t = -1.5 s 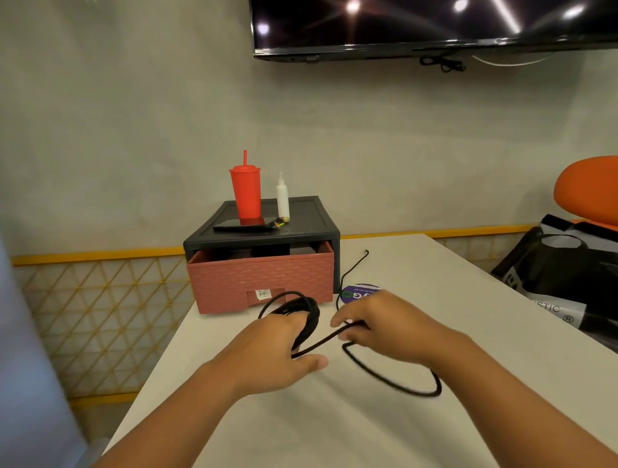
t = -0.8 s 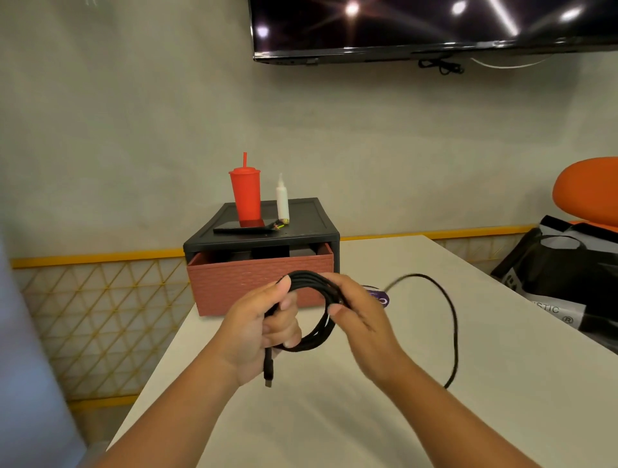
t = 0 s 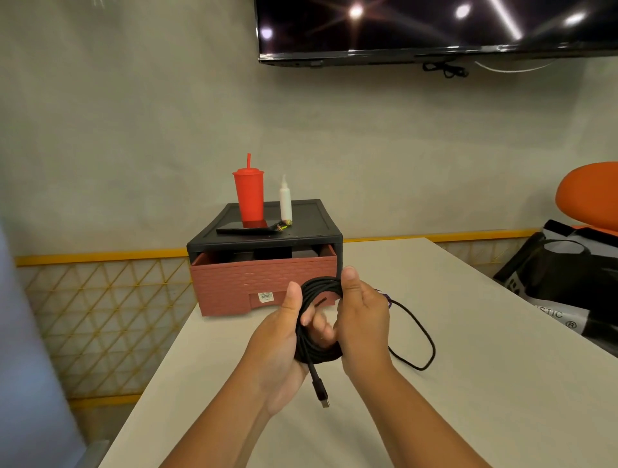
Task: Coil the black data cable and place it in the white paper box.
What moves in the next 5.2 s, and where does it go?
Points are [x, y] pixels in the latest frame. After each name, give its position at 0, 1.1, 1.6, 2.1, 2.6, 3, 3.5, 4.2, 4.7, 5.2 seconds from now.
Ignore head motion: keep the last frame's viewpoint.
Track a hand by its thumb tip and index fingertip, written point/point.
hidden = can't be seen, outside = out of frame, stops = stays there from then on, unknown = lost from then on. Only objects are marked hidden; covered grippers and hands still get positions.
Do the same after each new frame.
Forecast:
black data cable: [321, 319] [291, 295] [289, 287] [326, 322] [336, 325] [335, 326] [292, 302] [274, 285] [324, 354] [328, 339]
left hand: [295, 285]/[308, 326] [254, 261]/[270, 302] [308, 284]/[306, 300] [330, 286]/[317, 331] [320, 278]/[327, 318] [322, 284]/[319, 316] [259, 262]/[281, 286] [306, 294]/[302, 264] [313, 299]/[345, 339] [316, 302]/[329, 323]
right hand: [347, 260]/[323, 294] [313, 331]/[300, 342] [306, 339]/[304, 349] [328, 301]/[336, 309] [371, 266]/[349, 309] [358, 264]/[343, 308] [333, 321]/[319, 311] [294, 375]/[299, 388] [323, 308]/[316, 296] [351, 275]/[348, 324]

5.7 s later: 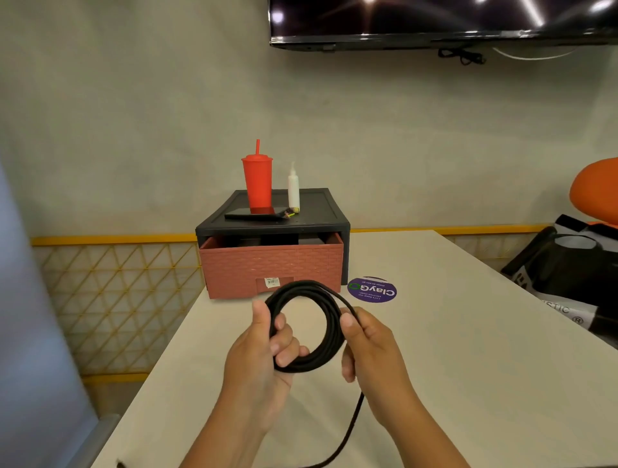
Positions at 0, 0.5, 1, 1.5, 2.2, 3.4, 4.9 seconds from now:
black data cable: [305, 326] [269, 302] [297, 301] [312, 337] [314, 333] [283, 316] [298, 317]
left hand: [257, 298]/[285, 322] [222, 280]/[247, 299] [289, 293]/[297, 325] [298, 296]/[302, 331] [302, 300]/[292, 323] [273, 278]/[272, 306] [281, 295]/[292, 293]
right hand: [340, 309]/[324, 324] [325, 355]/[311, 357] [295, 352]/[297, 362] [303, 324]/[309, 321] [371, 266]/[357, 269] [331, 362]/[309, 356] [334, 305]/[324, 303]

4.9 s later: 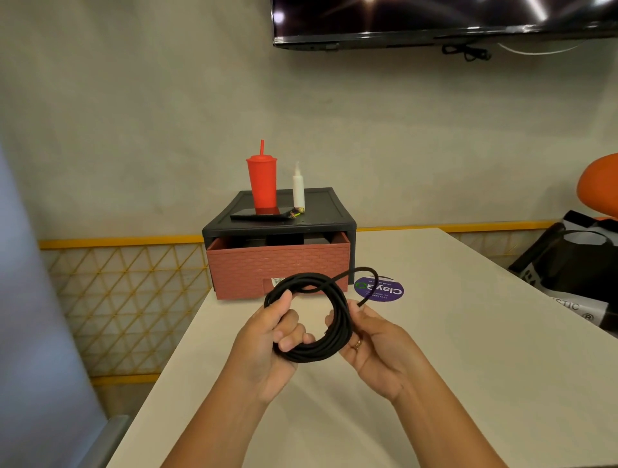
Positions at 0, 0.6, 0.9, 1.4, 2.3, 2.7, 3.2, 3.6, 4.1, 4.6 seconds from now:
black data cable: [309, 317] [315, 324] [272, 310] [320, 335] [328, 336] [330, 331] [362, 346] [415, 342] [424, 330] [421, 329]
left hand: [292, 295]/[302, 293] [305, 305]/[309, 319] [262, 291]/[265, 300] [299, 338]/[314, 329] [310, 300]/[320, 325] [313, 299]/[318, 319] [342, 323]/[341, 321] [426, 347]/[399, 304] [438, 326]/[407, 297] [433, 323]/[401, 290]
right hand: [344, 304]/[334, 302] [322, 338]/[320, 334] [355, 354]/[336, 360] [405, 275]/[390, 280] [344, 320]/[327, 322] [359, 302]/[330, 313] [374, 330]/[369, 334] [411, 323]/[409, 333] [420, 310]/[418, 316] [451, 287]/[431, 293]

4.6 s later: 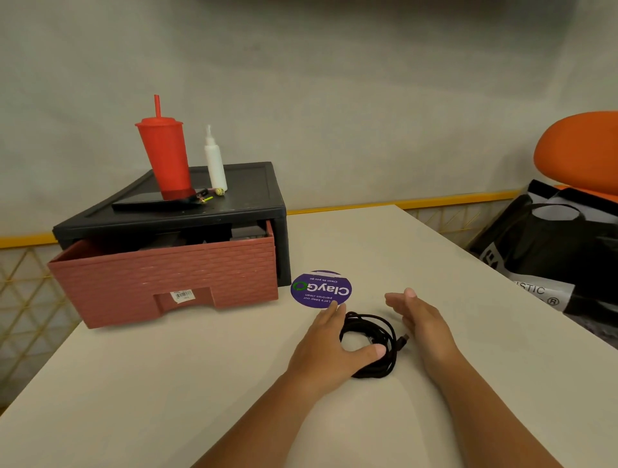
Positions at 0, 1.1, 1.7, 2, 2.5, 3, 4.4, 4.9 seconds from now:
black data cable: [369, 345] [347, 350] stops
red-brown plastic drawer: [171, 276] [171, 276] [177, 274] [173, 284] [135, 330] [91, 356] stops
white paper box: hidden [225, 242] [225, 242] [225, 242] [225, 242] [225, 242] [166, 261] [195, 330]
left hand: [382, 343]/[344, 295] [128, 246]/[81, 230] [149, 270]/[179, 289] [140, 281]/[176, 291] [91, 348]/[151, 345] [113, 377]/[127, 386] [47, 233]/[73, 209] outside
right hand: [405, 289]/[381, 296] [280, 213]/[274, 230] [280, 212]/[272, 233] [277, 213]/[274, 232] [278, 209]/[279, 233] [257, 239]/[260, 253] [265, 244]/[280, 232] [197, 373]/[231, 223]

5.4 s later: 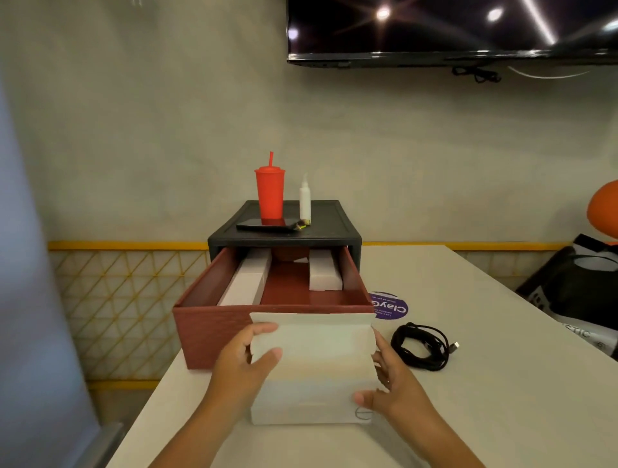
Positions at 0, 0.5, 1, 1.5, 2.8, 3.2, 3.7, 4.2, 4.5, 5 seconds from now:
black data cable: [421, 346] [418, 346] [422, 359] [421, 306] [299, 356] [304, 358] [309, 354] [316, 355] [315, 364] hidden
white paper box: [312, 381] [313, 382] [312, 380] [320, 373] [319, 381] [318, 380] [317, 381] [326, 384] [323, 396] [322, 397]
left hand: [284, 351]/[284, 328] [284, 367]/[278, 324] [282, 364]/[272, 325] [291, 358]/[278, 319] [292, 360]/[283, 325] [287, 359]/[281, 325] [284, 358]/[282, 325] [282, 359]/[272, 327] [278, 372]/[272, 344] [271, 363]/[275, 355]
right hand: [355, 403]/[362, 329] [442, 363]/[428, 338] [445, 378]/[429, 366] [463, 339]/[435, 320] [312, 345]/[306, 342] [323, 349]/[310, 336] [334, 372]/[317, 350] [350, 360]/[359, 327] [352, 373]/[362, 347] [336, 391]/[359, 357]

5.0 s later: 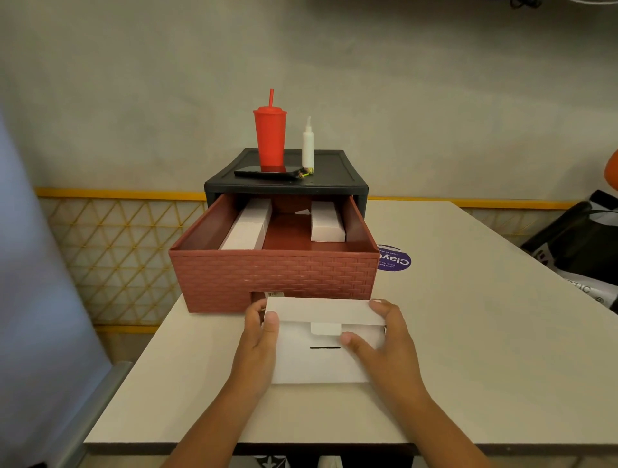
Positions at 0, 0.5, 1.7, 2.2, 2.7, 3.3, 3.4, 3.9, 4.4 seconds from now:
white paper box: [323, 340] [320, 342] [321, 363] [368, 373] [356, 360] [330, 385] [332, 367] [314, 214] [317, 233]
left hand: [274, 307]/[277, 299] [286, 319]/[276, 295] [306, 362]/[286, 326] [335, 337]/[329, 339] [344, 322]/[291, 294] [332, 350]/[295, 319] [348, 338]/[306, 301] [314, 203]/[312, 189] [316, 223]/[311, 225]
right hand: [339, 334]/[363, 303] [333, 339]/[351, 297] [341, 356]/[350, 327] [396, 368]/[401, 341] [373, 404]/[393, 357] [313, 467]/[314, 385] [312, 452]/[309, 377] [379, 208]/[373, 196] [368, 230]/[359, 231]

